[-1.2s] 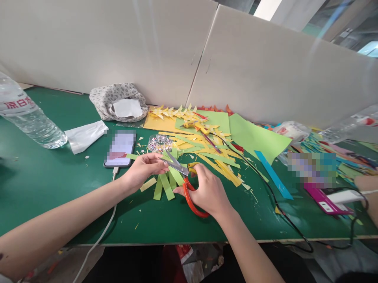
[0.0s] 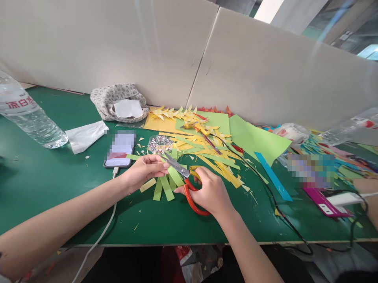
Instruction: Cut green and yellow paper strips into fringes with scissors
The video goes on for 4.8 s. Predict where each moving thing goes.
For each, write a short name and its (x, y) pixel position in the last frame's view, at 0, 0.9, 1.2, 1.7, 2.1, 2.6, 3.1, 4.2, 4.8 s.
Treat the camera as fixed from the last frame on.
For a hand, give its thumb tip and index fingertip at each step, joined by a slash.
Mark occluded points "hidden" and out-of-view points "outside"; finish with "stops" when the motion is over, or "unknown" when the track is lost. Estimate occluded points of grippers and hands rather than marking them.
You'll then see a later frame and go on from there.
orange-handled scissors: (188, 178) (187, 175) (187, 174) (206, 158) (220, 153) (195, 141) (207, 129) (191, 159) (204, 147)
light green paper strip: (174, 172) (172, 172) (172, 171) (166, 168) hidden hidden hidden hidden hidden
light green paper strip: hidden hidden hidden hidden hidden hidden (189, 143) (175, 175) (176, 169)
left hand: (168, 165)/(164, 165) (169, 168)/(166, 166) (169, 168)/(166, 166) (164, 167)/(164, 160) (159, 159)/(163, 154) (162, 163)/(167, 162) (167, 168)/(173, 162) (168, 174)/(174, 167) (175, 176)/(175, 180)
right hand: (179, 186)/(196, 182) (182, 182)/(194, 178) (182, 181)/(195, 180) (202, 164)/(211, 170) (220, 162)/(225, 158) (197, 149)/(202, 144) (202, 138)/(207, 135) (177, 174)/(186, 166) (189, 151)/(196, 152)

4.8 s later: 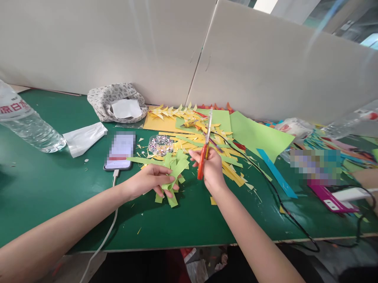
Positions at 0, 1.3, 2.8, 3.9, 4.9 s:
orange-handled scissors: (206, 146) (213, 156) (214, 155) (212, 157) (205, 160)
light green paper strip: (177, 171) (181, 166) (179, 158) (184, 172) (181, 179)
left hand: (177, 178)/(177, 182) (172, 167)/(172, 169) (168, 164)/(161, 165) (179, 184)/(175, 189) (179, 189)/(175, 191)
right hand: (190, 151)/(198, 152) (194, 161)/(205, 160) (199, 155)/(206, 160) (190, 164)/(203, 162) (187, 168)/(198, 164)

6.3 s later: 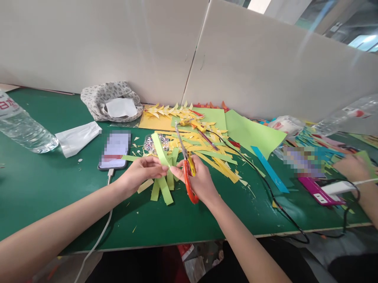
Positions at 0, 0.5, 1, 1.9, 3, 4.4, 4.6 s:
orange-handled scissors: (187, 163) (177, 171) stops
light green paper strip: (160, 151) (146, 146) (147, 144) (147, 144) (151, 148) (159, 148) (158, 149)
left hand: (167, 168)/(163, 167) (160, 157)/(156, 157) (161, 158)/(158, 158) (158, 154)/(155, 155) (162, 159)/(158, 160) (161, 157)/(160, 155) (158, 153)/(158, 154)
right hand: (175, 171)/(183, 167) (170, 181)/(181, 173) (168, 182)/(180, 175) (170, 183)/(187, 181) (171, 181)/(187, 181) stops

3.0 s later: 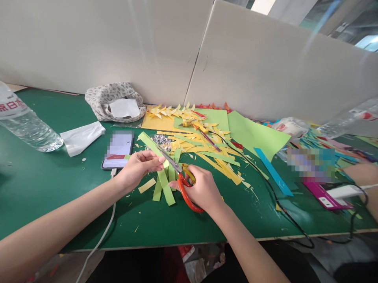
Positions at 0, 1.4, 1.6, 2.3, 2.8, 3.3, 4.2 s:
light green paper strip: (154, 149) (162, 148) (161, 149) (160, 152) (162, 152) (165, 157) (164, 160)
left hand: (164, 160)/(161, 160) (164, 158)/(163, 156) (161, 154)/(161, 154) (162, 155)/(161, 158) (162, 155)/(162, 157) (166, 160)/(165, 162) (159, 151)/(156, 153)

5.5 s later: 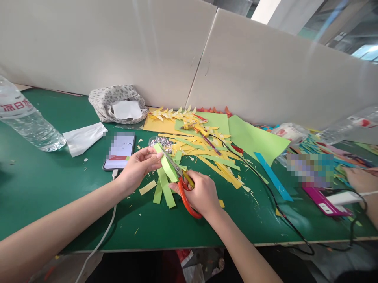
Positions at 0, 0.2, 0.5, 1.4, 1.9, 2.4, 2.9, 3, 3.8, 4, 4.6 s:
orange-handled scissors: (182, 177) (181, 176) (180, 177) (179, 178) (179, 177) (178, 177) (179, 177) (179, 176) (187, 170) (185, 171) (194, 167)
light green paper strip: (167, 163) (166, 163) (163, 164) (165, 169) (166, 169) (165, 172) (167, 176) (167, 176) (170, 176) (168, 173) (174, 163)
left hand: (162, 154)/(160, 153) (160, 152)/(159, 153) (160, 153)/(160, 156) (164, 157)/(163, 160) (163, 157)/(163, 160) (165, 160)/(165, 163) (166, 161)/(164, 165) (167, 163)/(165, 166) (168, 163)/(165, 165) (166, 161)/(163, 162) (175, 184)/(172, 169)
right hand: (174, 183)/(189, 186) (174, 182)/(190, 187) (172, 183)/(188, 186) (175, 183)/(186, 185) (173, 182)/(186, 185) (173, 182)/(186, 183) (175, 182)/(187, 184) (175, 181)/(188, 185) (175, 185)/(182, 180) (175, 187)/(182, 181) (177, 181)/(185, 174)

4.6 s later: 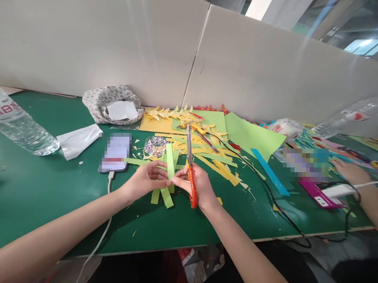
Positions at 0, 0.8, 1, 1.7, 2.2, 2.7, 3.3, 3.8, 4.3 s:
orange-handled scissors: (190, 165) (207, 155) (205, 160) (218, 149) (185, 168) (189, 165) (182, 169) stops
light green paper strip: (170, 162) (173, 165) (174, 167) (172, 166) (170, 165) (168, 163) (167, 168) (164, 170) (164, 171)
left hand: (172, 183)/(168, 168) (168, 172)/(167, 163) (168, 171)/(167, 167) (171, 173)/(175, 172) (172, 169)/(175, 169) (171, 173)/(171, 167) (158, 156)/(163, 153) (167, 168)/(165, 163) (164, 162)/(159, 163)
right hand: (173, 180)/(182, 173) (220, 162)/(213, 154) (219, 160)/(212, 155) (197, 153)/(207, 154) (170, 183)/(180, 177) (171, 179)/(180, 172) (169, 187)/(178, 175) stops

